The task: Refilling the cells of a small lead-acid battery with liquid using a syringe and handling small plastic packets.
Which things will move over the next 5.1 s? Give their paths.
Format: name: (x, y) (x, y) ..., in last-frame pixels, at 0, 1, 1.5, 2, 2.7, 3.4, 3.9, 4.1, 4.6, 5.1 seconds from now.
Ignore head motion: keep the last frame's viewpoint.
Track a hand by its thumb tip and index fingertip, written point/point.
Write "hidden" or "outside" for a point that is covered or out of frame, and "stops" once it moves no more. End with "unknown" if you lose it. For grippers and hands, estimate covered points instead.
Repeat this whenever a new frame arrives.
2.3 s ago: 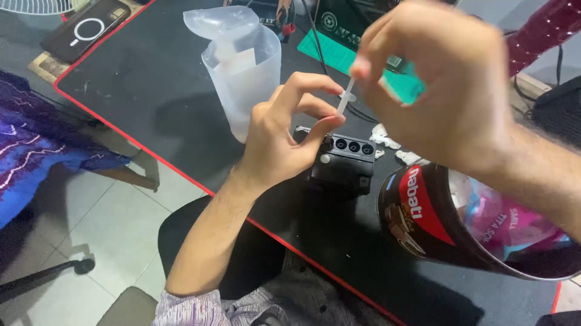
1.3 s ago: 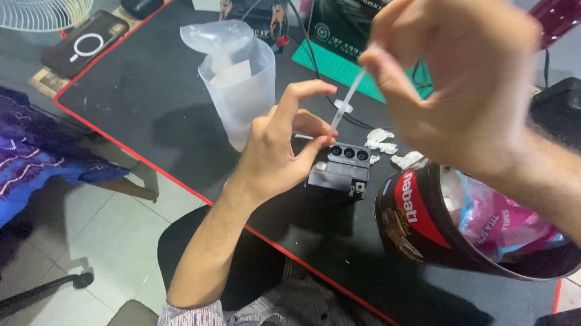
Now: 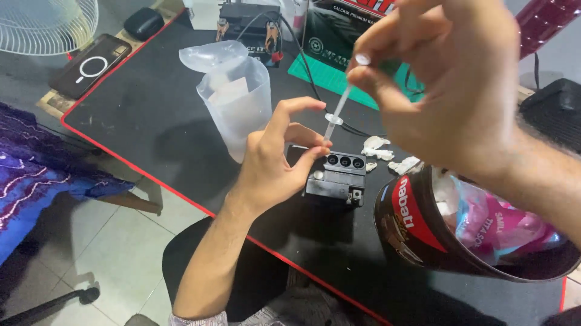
thin clear plastic syringe: (336, 116) (337, 116) (337, 114) (336, 113) (335, 107) (329, 117) (330, 109) (341, 91) (470, 147) outside
left hand: (327, 149)/(319, 111) (326, 146)/(320, 106) (326, 147)/(323, 113) (325, 146)/(322, 111) (325, 148)/(316, 107) (324, 178)/(300, 133) (348, 192)/(315, 132) (351, 196)/(309, 124) (415, 249)/(369, 139) outside
right hand: (354, 71)/(410, 49) (350, 82)/(394, 49) (352, 78)/(398, 57) (353, 68)/(398, 50) (315, 121)/(321, 73) (323, 137)/(321, 93) (319, 137)/(315, 133) (322, 119)/(321, 123) outside unknown

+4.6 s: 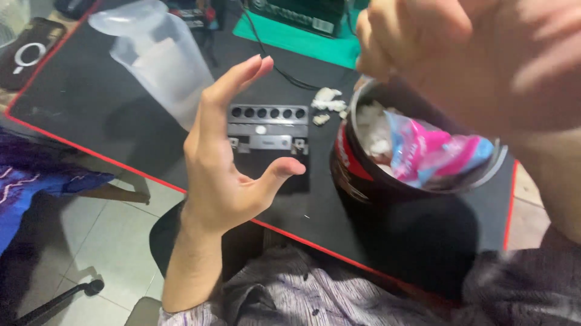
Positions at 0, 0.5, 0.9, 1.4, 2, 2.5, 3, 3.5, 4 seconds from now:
thin clear plastic syringe: (339, 58) outside (562, 159) hidden hidden hidden hidden (470, 132) (479, 152)
left hand: (302, 166)/(251, 67) (470, 211)/(459, 78) (507, 174)/(507, 74) (495, 179)/(498, 77) (453, 180)/(464, 126) (436, 130)/(435, 130) (434, 122)/(450, 130) (421, 122)/(442, 123) (443, 133)/(466, 141)

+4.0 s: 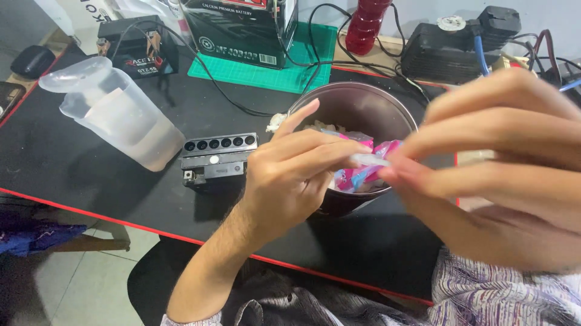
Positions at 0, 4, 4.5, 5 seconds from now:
thin clear plastic syringe: (365, 159) (197, 118) (202, 113) (201, 112)
left hand: (344, 146)/(361, 151) (184, 116)/(181, 107) (179, 120)/(188, 108) (177, 124)/(188, 111)

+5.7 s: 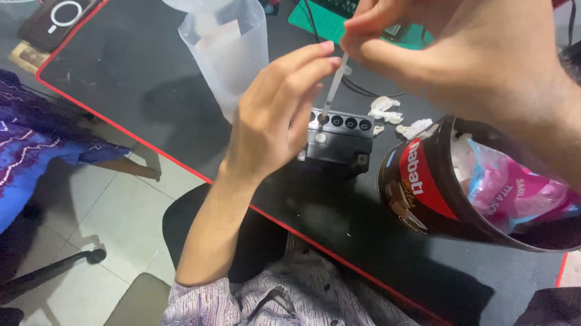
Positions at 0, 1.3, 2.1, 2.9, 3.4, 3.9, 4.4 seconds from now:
thin clear plastic syringe: (338, 78) (339, 69) (343, 65) stops
left hand: (316, 82)/(333, 61) (334, 100)/(348, 73) (322, 101)/(330, 69) (324, 100)/(329, 60) (326, 96)/(332, 64) stops
right hand: (359, 39)/(357, 38) (339, 30)/(344, 12) (370, 35)/(369, 18) (353, 38)/(369, 16) (355, 34)/(366, 17) (362, 30)/(376, 8) (371, 24)/(380, 2)

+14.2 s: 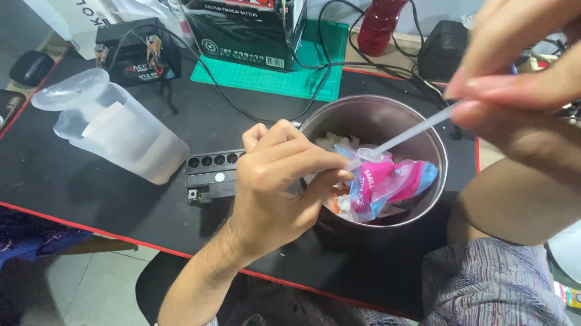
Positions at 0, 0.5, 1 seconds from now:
thin clear plastic syringe: (377, 152) (322, 152) (154, 139)
left hand: (348, 164)/(344, 173) (323, 158)/(316, 163) (166, 156)/(160, 165)

